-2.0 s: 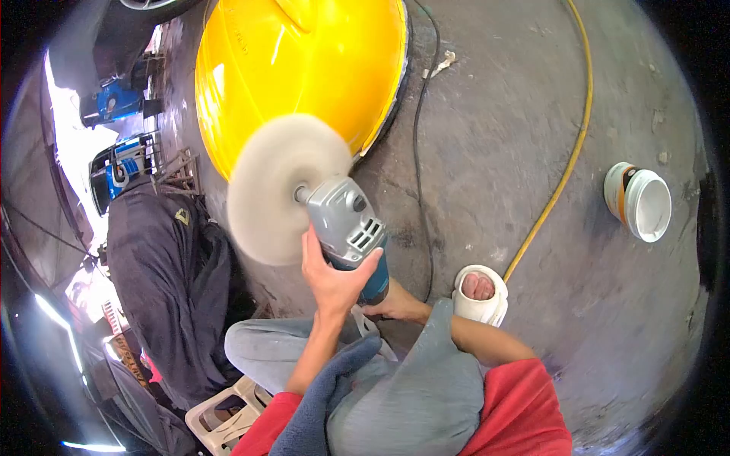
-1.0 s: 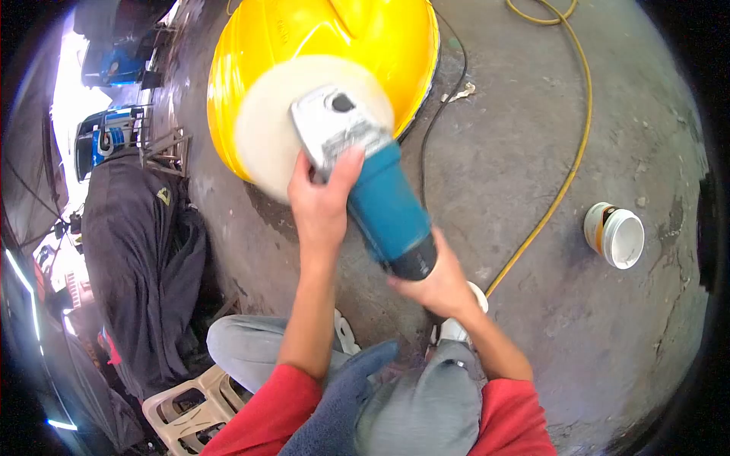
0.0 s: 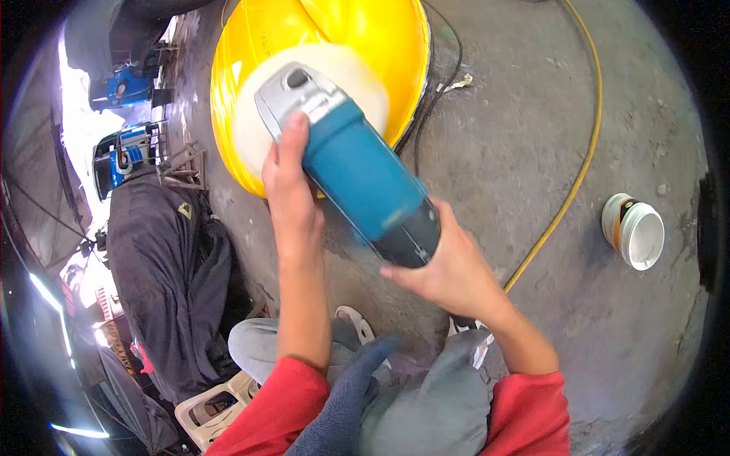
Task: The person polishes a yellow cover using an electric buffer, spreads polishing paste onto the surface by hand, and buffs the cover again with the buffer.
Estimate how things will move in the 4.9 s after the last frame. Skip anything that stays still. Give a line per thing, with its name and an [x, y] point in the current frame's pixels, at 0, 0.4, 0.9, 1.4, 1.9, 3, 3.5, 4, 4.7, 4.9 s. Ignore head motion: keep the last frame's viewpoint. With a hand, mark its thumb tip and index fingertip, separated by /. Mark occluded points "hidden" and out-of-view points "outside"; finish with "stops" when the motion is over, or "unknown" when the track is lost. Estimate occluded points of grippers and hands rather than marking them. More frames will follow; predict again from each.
teal electric buffer with white wool pad: [331, 137] [318, 194] [331, 224] [415, 153] [336, 243] [370, 216] [294, 252] [324, 217] [284, 239] [310, 194]
left hand: [291, 120]/[304, 110] [299, 188]/[293, 173] [352, 233]/[319, 208] [454, 187]/[393, 135] [360, 277]/[316, 229] [385, 252]/[350, 198] [309, 278]/[274, 248] [323, 250]/[300, 212] [262, 247]/[259, 227] [288, 202]/[287, 179]
right hand: [389, 273]/[426, 206] [368, 303]/[391, 250] [369, 314]/[382, 268] [399, 269]/[402, 237] [333, 318]/[331, 286] [339, 292]/[339, 259] [313, 316]/[314, 295] [339, 304]/[352, 279] [336, 302]/[354, 249] [358, 291]/[383, 239]

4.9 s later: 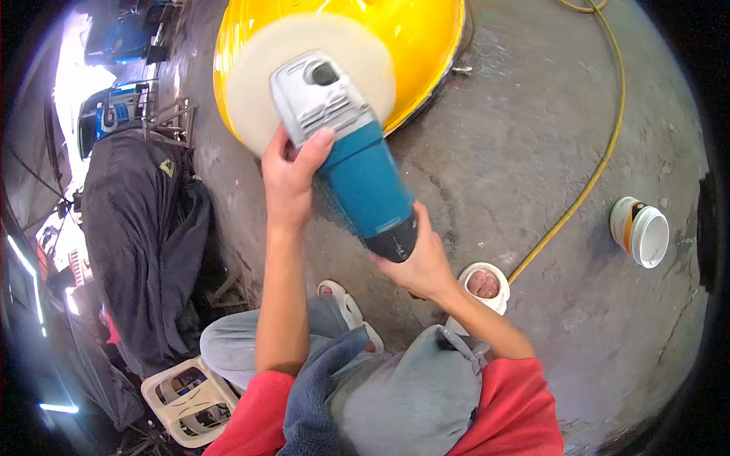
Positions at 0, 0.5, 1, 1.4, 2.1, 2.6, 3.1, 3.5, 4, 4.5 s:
teal electric buffer with white wool pad: [340, 135] [299, 152] [305, 154] [418, 120] [380, 184] [482, 51] [406, 157] [480, 65] [482, 57] [387, 156]
left hand: [321, 132]/[314, 113] [269, 144]/[271, 131] [268, 148]/[272, 132] [457, 124]/[418, 91] [436, 212]/[391, 167] [523, 43]/[477, 28] [399, 155]/[379, 138] [472, 34]/[449, 45] [493, 24]/[461, 32] [359, 146]/[350, 136]
right hand: [376, 258]/[408, 201] [359, 267]/[387, 202] [363, 266]/[389, 203] [413, 247]/[432, 196] [379, 290]/[371, 262] [506, 209]/[497, 184] [481, 280]/[497, 213] [579, 223]/[584, 152] [583, 225]/[581, 166] [484, 290]/[497, 214]

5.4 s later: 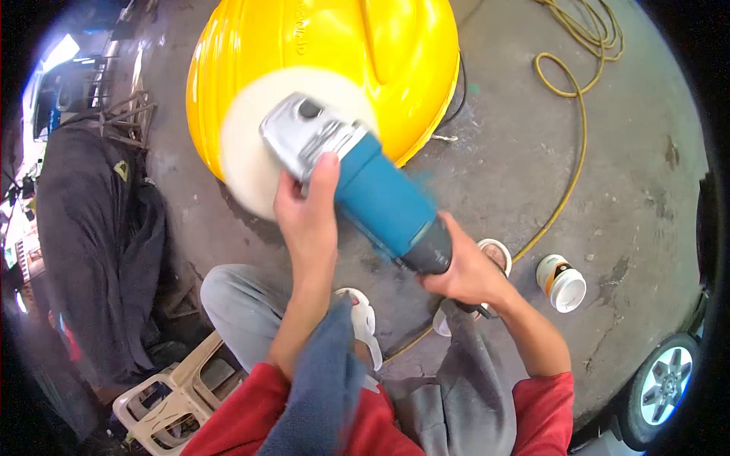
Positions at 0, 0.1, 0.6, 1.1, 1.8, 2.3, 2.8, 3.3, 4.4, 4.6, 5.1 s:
teal electric buffer with white wool pad: [344, 162] [330, 206] [342, 152] [471, 197] [472, 211] [527, 90] [493, 149] [451, 198] [415, 204] [362, 239] [439, 194]
left hand: [326, 157]/[321, 150] [311, 207]/[305, 197] [320, 138]/[324, 135] [498, 204]/[469, 182] [505, 219]/[477, 200] [551, 79]/[520, 69] [530, 166]/[497, 135] [475, 222]/[442, 189] [442, 250]/[418, 186] [393, 281]/[371, 225] [455, 233]/[427, 170]
right hand: [424, 279]/[430, 217] [423, 296]/[424, 236] [438, 259]/[436, 198] [513, 299]/[520, 246] [508, 309]/[509, 254] [560, 215]/[555, 185] [517, 272]/[512, 234] [474, 309]/[488, 254] [344, 291]/[346, 275] [314, 320]/[311, 303] [370, 290]/[366, 268]

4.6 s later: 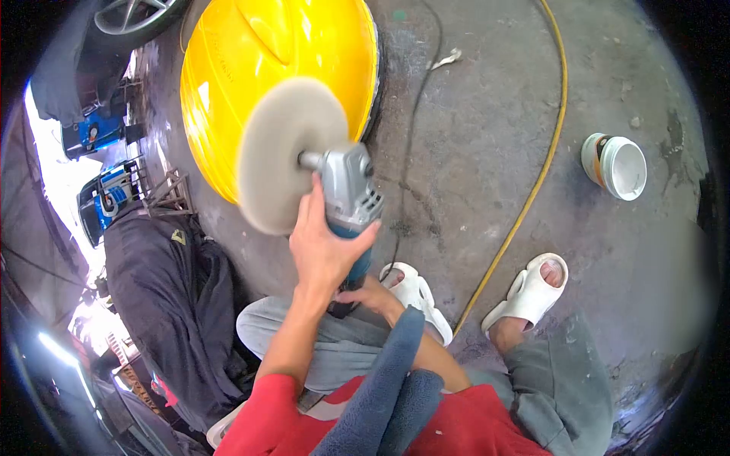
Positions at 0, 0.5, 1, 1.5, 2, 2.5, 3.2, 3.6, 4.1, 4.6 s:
teal electric buffer with white wool pad: [342, 199] [376, 116] [237, 208] [125, 236] [171, 206] [172, 205] [168, 201] [152, 249] [183, 370] [279, 365]
left hand: [371, 226]/[315, 176] [405, 143]/[337, 99] [232, 252]/[201, 205] [115, 270]/[120, 236] [158, 216]/[139, 219] [153, 215]/[138, 212] [155, 217]/[133, 220] [137, 256]/[124, 295] [160, 402]/[180, 414] [283, 374]/[275, 382]
right hand: [340, 300]/[335, 284] [373, 249]/[367, 229] [301, 294]/[298, 241] [651, 207]/[682, 145] [633, 130]/[659, 113] [649, 112]/[661, 69] [318, 35]/outside [305, 78]/[259, 48] [340, 173]/[317, 195] [393, 75]/[373, 84]

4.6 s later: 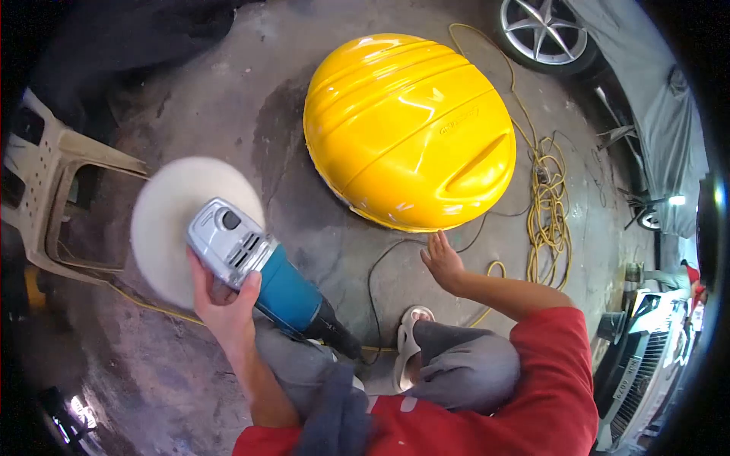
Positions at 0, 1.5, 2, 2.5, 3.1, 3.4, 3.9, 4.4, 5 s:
teal electric buffer with white wool pad: [249, 260] [263, 241] [265, 244] [262, 240] [237, 278] [235, 276] [331, 232] [443, 269] [395, 256]
left hand: [254, 276]/[194, 244] [269, 241]/[213, 217] [271, 243]/[214, 220] [264, 246]/[210, 222] [202, 269]/[242, 226] [194, 270]/[234, 229] [258, 239]/[275, 199] [429, 253]/[425, 252] [362, 247]/[369, 237]
right hand: [438, 266]/[429, 248] [443, 157]/[453, 140] [384, 197]/[393, 180] [428, 163]/[445, 157] [341, 210]/[284, 195] [277, 170]/[239, 199] [400, 297]/[400, 234] [474, 321]/[480, 284] [447, 300]/[444, 263]

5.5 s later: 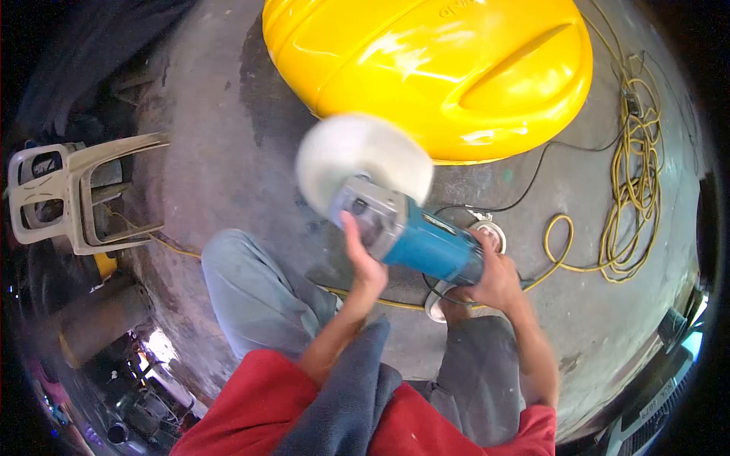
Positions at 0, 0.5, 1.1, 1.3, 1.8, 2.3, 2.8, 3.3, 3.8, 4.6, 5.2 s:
teal electric buffer with white wool pad: [394, 223] [401, 209] [420, 132] [365, 186] [450, 90] [406, 118] [410, 121] [449, 98] [419, 130] [432, 140] [406, 137]
left hand: [340, 216]/[367, 198] [353, 188]/[370, 179] [397, 92]/[398, 99] [327, 152]/[339, 143] [449, 46]/[436, 64] [403, 68]/[400, 76] [404, 64]/[406, 87] [457, 59]/[437, 74] [419, 81]/[418, 98] [364, 101]/[405, 107] [334, 118]/[366, 115]
right hand: [467, 287]/[474, 233] [464, 286]/[482, 229] [466, 271]/[484, 207] [433, 287]/[443, 225] [428, 231]/[452, 178] [411, 251]/[428, 193] [419, 249]/[438, 193] [425, 242]/[449, 187] [427, 268]/[444, 210] [498, 306]/[539, 213] [491, 309]/[526, 201]

